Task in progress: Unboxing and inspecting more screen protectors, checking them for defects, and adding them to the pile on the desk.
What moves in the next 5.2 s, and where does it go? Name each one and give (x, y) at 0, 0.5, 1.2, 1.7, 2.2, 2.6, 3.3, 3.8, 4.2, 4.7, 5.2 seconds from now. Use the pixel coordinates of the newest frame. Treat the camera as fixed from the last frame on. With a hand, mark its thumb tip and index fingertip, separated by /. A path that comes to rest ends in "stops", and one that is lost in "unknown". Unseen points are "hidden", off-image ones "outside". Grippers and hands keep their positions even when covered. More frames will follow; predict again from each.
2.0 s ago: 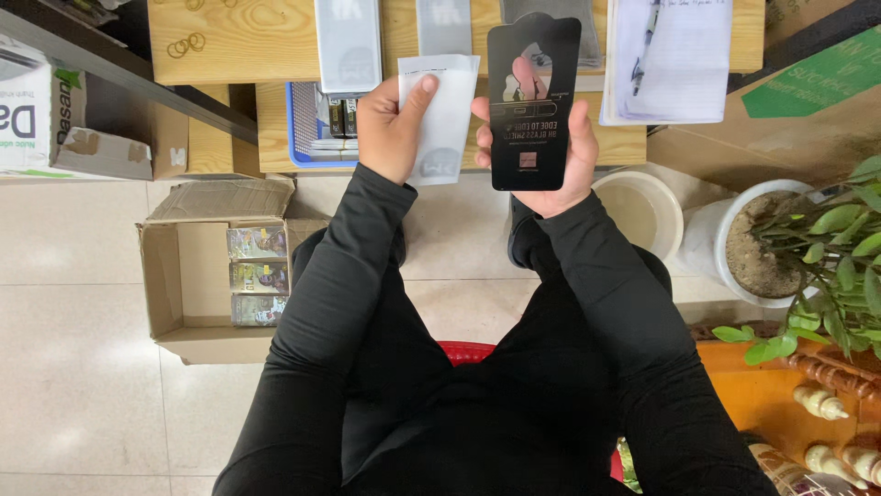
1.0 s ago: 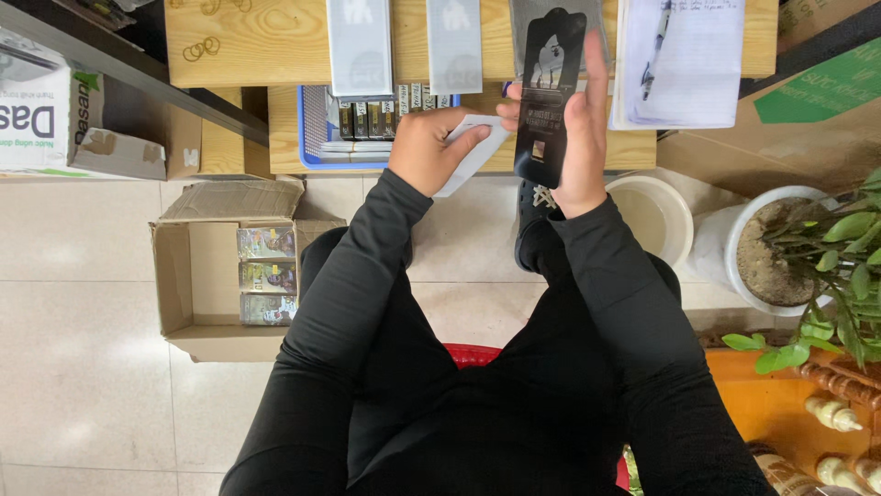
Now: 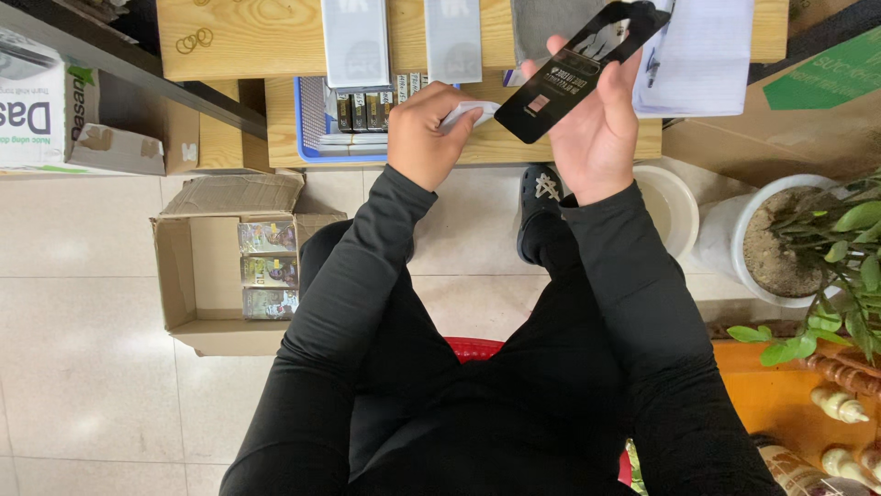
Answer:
black glass screen protector: (578, 72) (569, 73) (544, 90) (485, 98) hidden hidden hidden hidden hidden hidden hidden
white translucent sleeve: (465, 116) (463, 119) (448, 134) (469, 146) (471, 157) (481, 156) (427, 130) (506, 122) (519, 145) (506, 154) (463, 94)
left hand: (477, 116)/(475, 117) (476, 116)/(482, 106) (487, 125)/(494, 116) (484, 117)/(480, 124) (486, 117)/(486, 112) (495, 145)/(494, 132) (365, 46)/(401, 61) (478, 110)/(470, 136) (509, 136)/(482, 160) (503, 132)/(471, 159) (433, 74)/(423, 120)
right hand: (610, 71)/(618, 36) (601, 65)/(638, 30) (552, 81)/(646, 43) (486, 142)/(501, 74) (488, 143)/(493, 116) (504, 129)/(508, 111) (438, 202)/(449, 220) (498, 133)/(492, 129) (558, 75)/(582, 121) (533, 90)/(568, 132) (472, 139)/(469, 161)

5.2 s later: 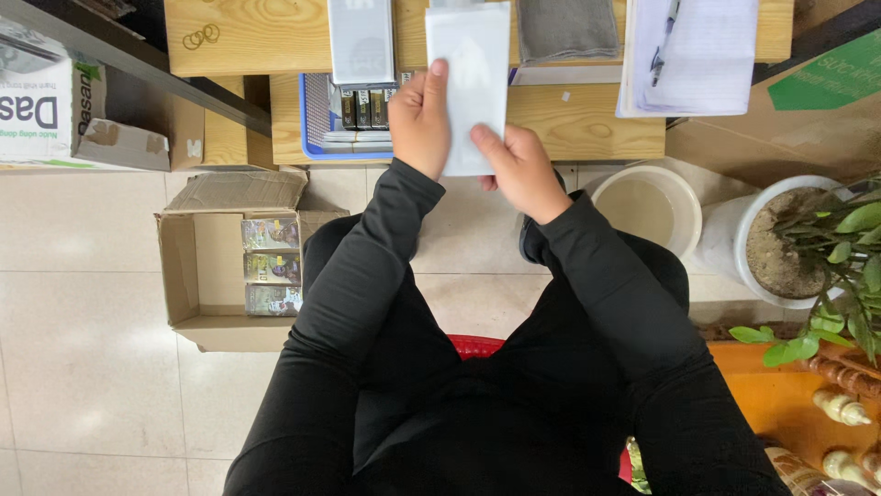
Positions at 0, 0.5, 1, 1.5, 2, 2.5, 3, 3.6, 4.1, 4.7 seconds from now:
white translucent sleeve: (468, 90) (499, 92) (507, 96) (365, 18) (365, 15) (364, 15) (363, 25) stops
white translucent sleeve: (458, 30) (458, 30) (458, 30) (458, 30) (458, 30) (458, 30) (459, 31) (527, 41) (450, 111) (473, 107)
left hand: (438, 70)/(428, 116) (507, 114)/(493, 91) (521, 149)/(492, 95) (381, 41)/(348, 24) (386, 73)/(351, 34) (396, 64)/(349, 36) (449, 70)/(447, 103) (504, 118)/(505, 112) (394, 64)/(480, 38) (423, 73)/(514, 88)
right hand: (476, 135)/(473, 157) (515, 109)/(504, 126) (623, 43)/(590, 76) (547, 73)/(537, 91) (529, 85)/(526, 99) (526, 88)/(519, 99) (530, 82)/(522, 96) (515, 93)/(507, 111) (449, 184)/(453, 204) (465, 179)/(457, 178)

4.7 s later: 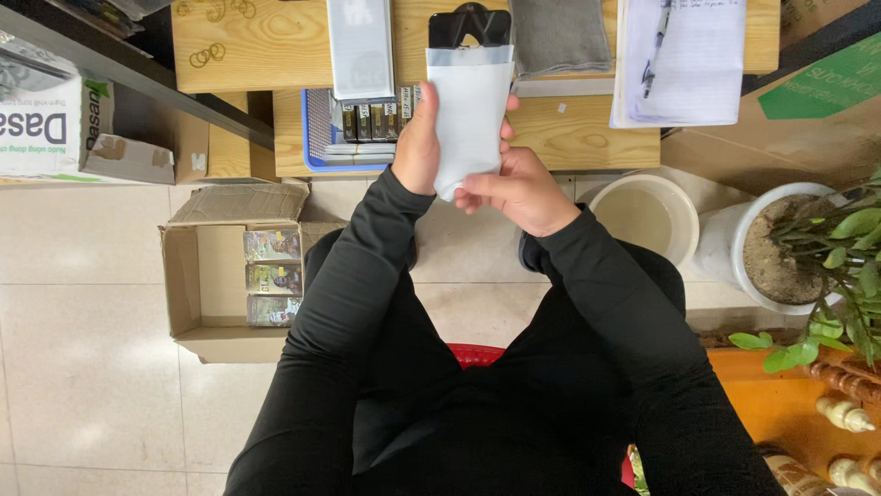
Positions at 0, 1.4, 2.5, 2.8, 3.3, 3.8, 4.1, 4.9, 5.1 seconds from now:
black glass screen protector: (469, 33) (653, 77) (494, 163) (482, 154) (421, 112) (453, 131) (488, 163) (436, 119) (465, 143)
white translucent sleeve: (469, 121) (541, 208) (488, 167) (474, 157) (417, 124) (448, 136) (477, 165) (433, 126) (460, 147)
left hand: (421, 89)/(509, 102) (529, 200)/(591, 187) (461, 108)/(533, 123) (452, 100)/(516, 112) (371, 65)/(438, 51) (410, 78)/(477, 77) (468, 108)/(517, 121) (391, 72)/(462, 70) (428, 89)/(470, 83)
right hand: (463, 190)/(456, 189) (748, 46)/(697, 31) (549, 116)/(532, 69) (522, 147)/(505, 79) (437, 242)/(407, 190) (473, 193)/(442, 144) (528, 146)/(504, 89) (442, 247)/(408, 195) (467, 208)/(434, 149)

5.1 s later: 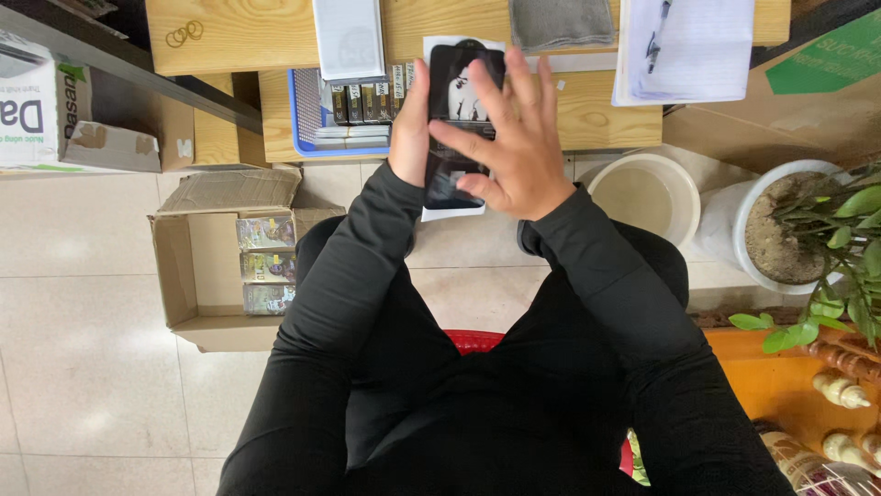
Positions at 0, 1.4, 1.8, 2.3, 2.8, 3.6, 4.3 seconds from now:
black glass screen protector: (461, 124) (487, 148) (486, 146) (477, 128) (458, 113) (369, 74) (404, 76)
white translucent sleeve: (456, 130) (476, 151) (478, 150) (470, 134) (450, 120) (375, 87) (410, 92)
left hand: (420, 66)/(465, 60) (473, 91)/(510, 76) (475, 90)/(514, 77) (441, 77)/(497, 52) (411, 61)/(458, 32) (301, 40)/(347, 8) (332, 42)/(360, 20)
right hand: (464, 194)/(428, 131) (504, 143)/(479, 71) (489, 157)/(470, 76) (513, 123)/(514, 44) (500, 143)/(496, 57) (477, 199)/(433, 141) (471, 200)/(437, 138)

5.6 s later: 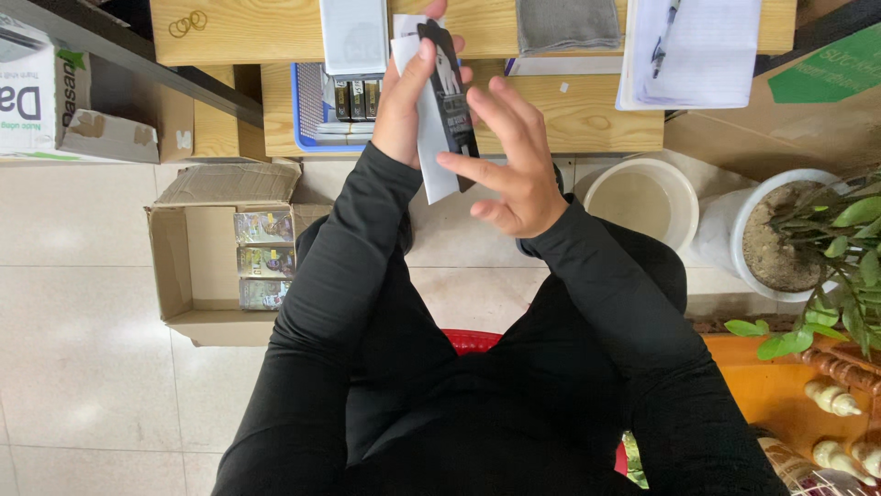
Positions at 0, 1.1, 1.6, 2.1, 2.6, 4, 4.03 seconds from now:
black glass screen protector: (449, 107) (520, 129) (536, 132) stops
white translucent sleeve: (428, 116) (472, 127) (465, 120) (481, 134) stops
left hand: (429, 52)/(440, 12) (496, 112)/(498, 46) (477, 96)/(492, 37) (492, 103)/(506, 105) (492, 101)/(508, 105) (496, 93)/(525, 99) (495, 94)/(525, 100)
right hand: (480, 217)/(437, 162) (564, 76)/(523, 57) (614, 83)/(521, 56) (616, 67)/(526, 44) (616, 66)/(527, 48) (612, 75)/(522, 49) (612, 75)/(522, 49)

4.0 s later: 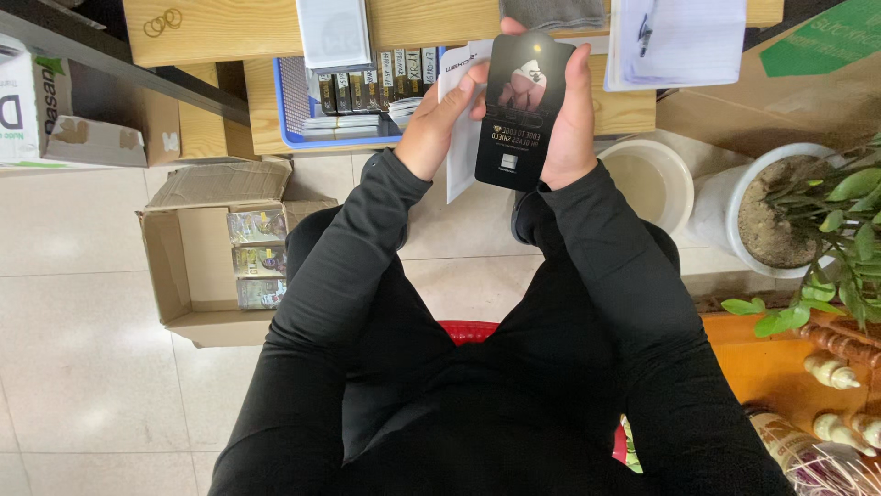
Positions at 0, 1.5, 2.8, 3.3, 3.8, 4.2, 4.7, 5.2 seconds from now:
black glass screen protector: (522, 112) (524, 109) (576, 60) (568, 59) (552, 72) (538, 75) (494, 77) (485, 75)
white translucent sleeve: (463, 120) (460, 115) (457, 96) (457, 95) (456, 103) (452, 113) (463, 116) (465, 138)
left hand: (473, 79)/(505, 84) (466, 74)/(478, 116) (473, 92)/(471, 96) (466, 94)/(473, 91) (456, 110)/(472, 96) (473, 111)/(484, 101) (480, 98)/(476, 112) (483, 95)/(484, 102)
right hand: (591, 54)/(500, 31) (591, 50)/(505, 27) (677, 21)/outside (658, 16)/(608, 22) (637, 23)/(593, 34) (599, 25)/(604, 27) (534, 56)/(549, 1) (494, 119)/(493, 51)

